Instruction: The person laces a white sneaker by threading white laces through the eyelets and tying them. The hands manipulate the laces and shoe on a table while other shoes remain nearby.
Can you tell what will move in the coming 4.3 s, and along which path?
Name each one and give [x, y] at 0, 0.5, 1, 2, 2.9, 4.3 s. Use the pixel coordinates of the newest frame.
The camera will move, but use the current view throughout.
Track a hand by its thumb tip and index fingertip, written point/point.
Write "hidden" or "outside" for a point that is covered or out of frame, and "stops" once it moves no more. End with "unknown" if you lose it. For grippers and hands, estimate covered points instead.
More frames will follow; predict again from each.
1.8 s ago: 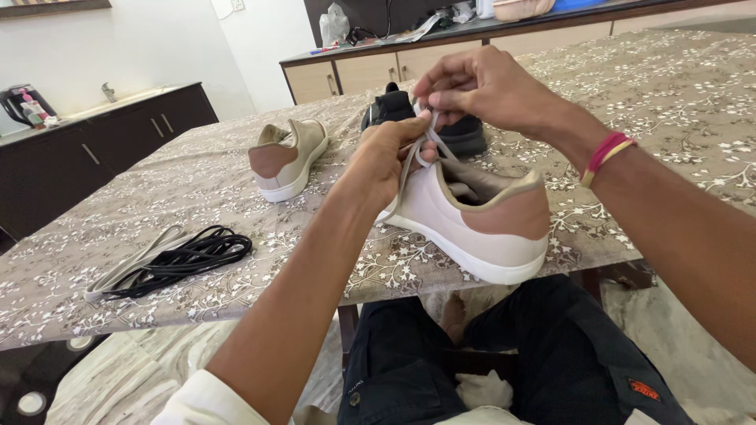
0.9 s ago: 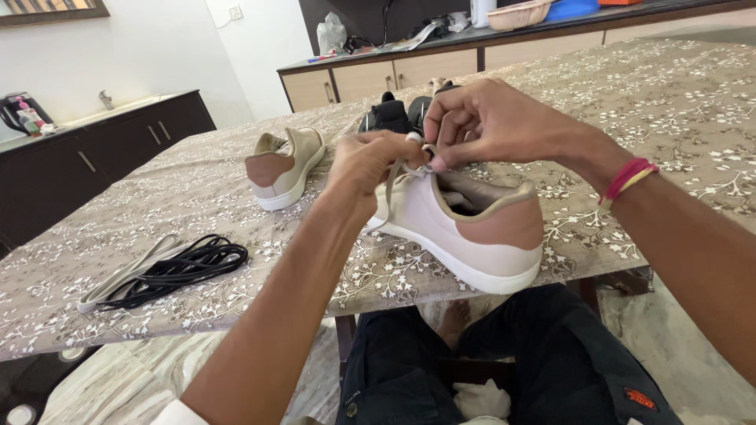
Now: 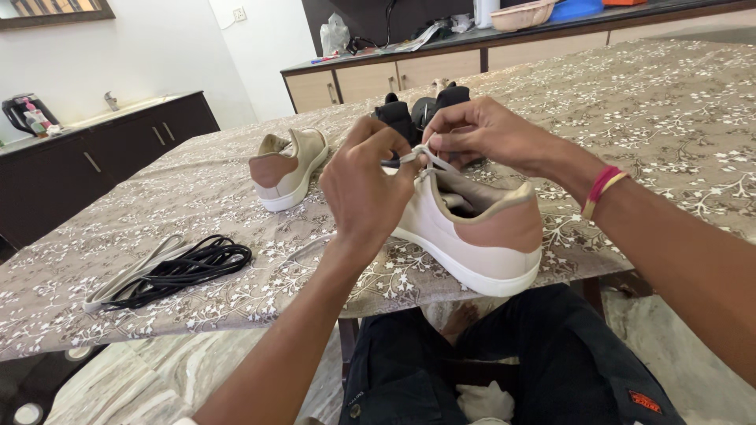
white sneaker with tan heel: [461, 229] [462, 228] [460, 228] [460, 231] [450, 234] [322, 175]
white shoelace: [422, 155] [421, 165] [424, 166] [425, 174] [418, 176] [331, 155]
left hand: [421, 158]/[403, 158] [404, 173]/[392, 182] [396, 191]/[403, 205] [407, 208]/[412, 221] [405, 205]/[387, 187] [340, 223]/[278, 137]
right hand: [432, 142]/[427, 147] [454, 139]/[449, 147] [463, 136]/[465, 133] [468, 141]/[472, 138] [461, 124]/[469, 159] [386, 120]/[360, 119]

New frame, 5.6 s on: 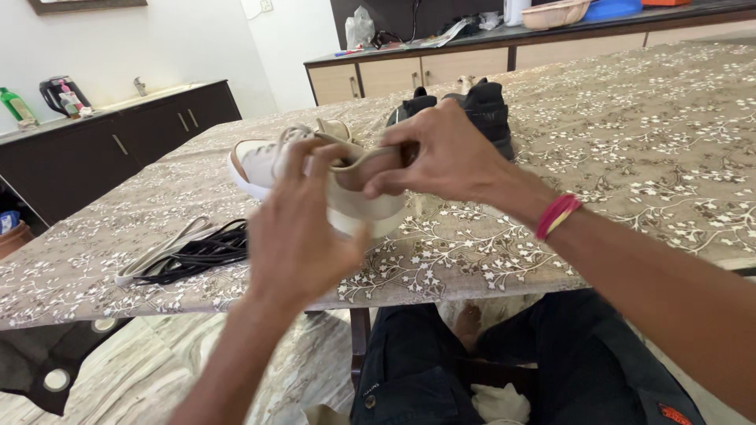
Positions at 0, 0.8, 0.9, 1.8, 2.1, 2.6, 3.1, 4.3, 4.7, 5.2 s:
white sneaker with tan heel: [331, 177] [228, 103] [223, 94] [260, 168] [251, 174] stops
white sneaker with tan heel: [334, 131] [334, 131] [334, 131] [334, 131] [340, 153] [371, 121] [452, 151] [478, 152] [471, 141] [472, 147]
white shoelace: [289, 139] [224, 57] [219, 51] [264, 141] [266, 142] stops
left hand: [358, 234]/[333, 161] [242, 172]/[204, 123] [219, 173]/[193, 129] [264, 188]/[245, 150] [316, 175]/[300, 135] [407, 129]/[371, 102] [584, 130]/[517, 112] [413, 154]/[371, 138] [407, 156]/[368, 128] [408, 158]/[369, 133]
right hand: [371, 195]/[374, 166] [364, 134]/[373, 95] [375, 141]/[381, 109] [414, 199]/[408, 177] [425, 217]/[415, 206] [448, 143]/[443, 156] [534, 51]/[494, 114] [538, 123]/[520, 118] [526, 110]/[525, 95] [524, 117]/[521, 100]

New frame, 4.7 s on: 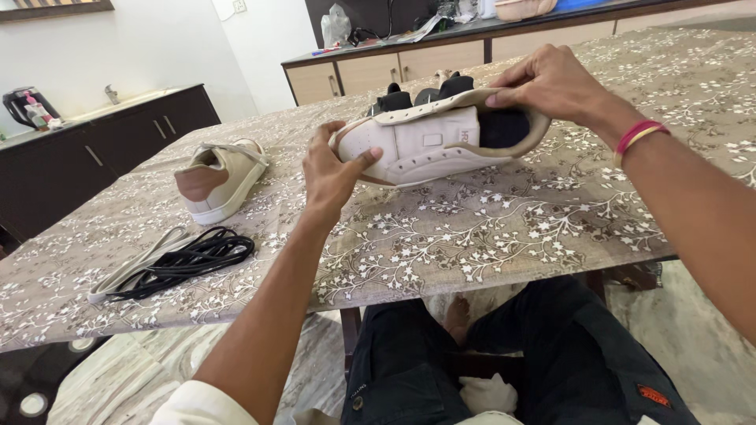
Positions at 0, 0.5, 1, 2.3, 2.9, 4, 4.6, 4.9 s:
white shoelace: [138, 263] [138, 263] [138, 263] [331, 146] [485, 138] [496, 208] [479, 210] [469, 211]
left hand: [381, 155]/[341, 129] [381, 157]/[343, 134] [353, 161]/[326, 149] [317, 154]/[316, 149] [369, 186]/[377, 187] [418, 190]/[421, 170] [400, 192]/[420, 172] [386, 139]/[375, 118]
right hand: [494, 105]/[493, 91] [494, 113]/[490, 96] [487, 108]/[482, 81] [413, 178]/[406, 146] [580, 87]/[577, 86] [416, 153]/[426, 166] [396, 142]/[400, 137] [402, 134]/[404, 130]

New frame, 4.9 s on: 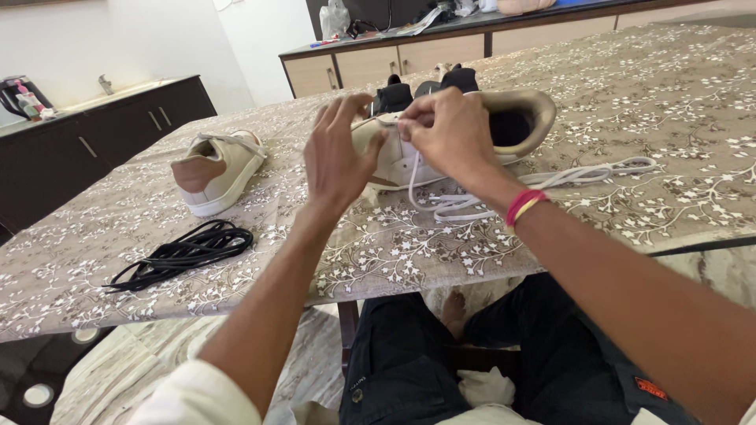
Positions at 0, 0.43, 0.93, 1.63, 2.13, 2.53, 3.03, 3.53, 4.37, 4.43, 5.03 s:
white shoelace: [472, 201] [509, 188] [510, 187] [506, 189] [476, 190] [465, 188] [452, 193] [425, 191] [419, 193] [418, 193] [407, 200]
left hand: [386, 131]/[375, 110] [385, 115]/[384, 116] [387, 117]/[384, 117] [376, 103]/[375, 104] [373, 78]/[374, 81] [398, 109]/[398, 101] [389, 89]/[386, 61] [386, 108]/[387, 93] [395, 113]/[396, 104] [394, 112]/[393, 104] [350, 101]/[361, 85]
right hand: [403, 126]/[404, 122] [409, 123]/[407, 117] [400, 120]/[418, 104] [395, 113]/[418, 111] [395, 112]/[398, 102] [388, 56]/[386, 46] [403, 104]/[396, 98] [395, 92]/[388, 66] [392, 54]/[394, 50] [392, 60]/[396, 55] [413, 120]/[407, 105]

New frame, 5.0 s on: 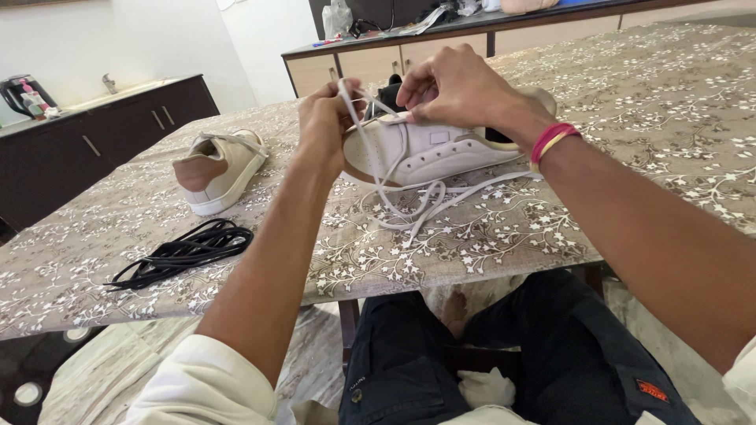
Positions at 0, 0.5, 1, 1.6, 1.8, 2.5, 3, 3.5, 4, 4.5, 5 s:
white shoelace: [408, 198] [392, 196] [390, 198] [407, 222] stops
left hand: [351, 99]/[362, 83] [286, 107]/[298, 109] [271, 93]/[261, 105] [393, 170]/[392, 153] [408, 184]/[403, 158] [407, 169]/[398, 158] [404, 168]/[397, 156] [403, 167]/[398, 159] [396, 164]/[396, 160] [396, 166]/[398, 159] [402, 171]/[398, 163]
right hand: [414, 118]/[408, 103] [418, 122]/[408, 114] [451, 185]/[440, 188] [423, 145]/[418, 139] [417, 132]/[403, 132] [414, 149]/[406, 149] [414, 151]/[405, 152] [417, 149]/[405, 154] [413, 151]/[402, 150] [411, 152]/[402, 155] [412, 146]/[412, 149]

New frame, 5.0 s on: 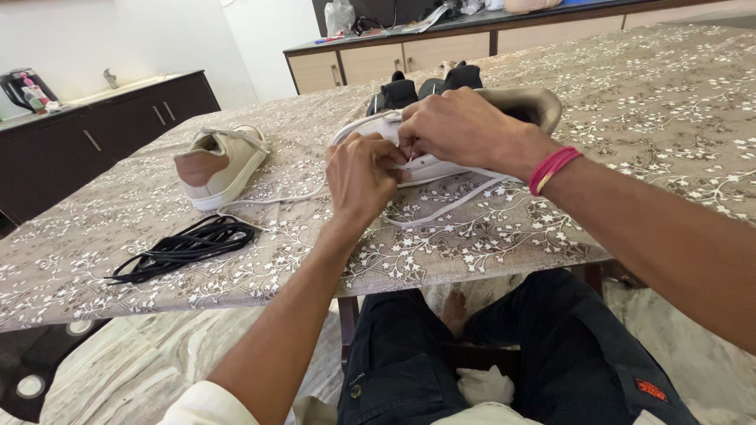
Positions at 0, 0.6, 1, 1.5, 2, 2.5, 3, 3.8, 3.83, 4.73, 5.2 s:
left hand: [405, 170]/[401, 162] [408, 171]/[401, 169] [413, 169]/[405, 162] [399, 174]/[399, 161] [399, 168]/[399, 160] [393, 169]/[395, 164] [403, 172]/[396, 165] [402, 172]/[400, 168] [401, 172]/[400, 169] [396, 173]/[395, 175] [380, 183]/[376, 187]
right hand: [416, 145]/[416, 149] [414, 153]/[412, 153] [418, 141]/[413, 142] [428, 142]/[411, 145] [421, 141]/[398, 122] [412, 146]/[393, 124] [418, 140]/[401, 122] [412, 150]/[404, 118] [413, 145]/[406, 114] [449, 155]/[437, 148] [425, 211]/[438, 199]

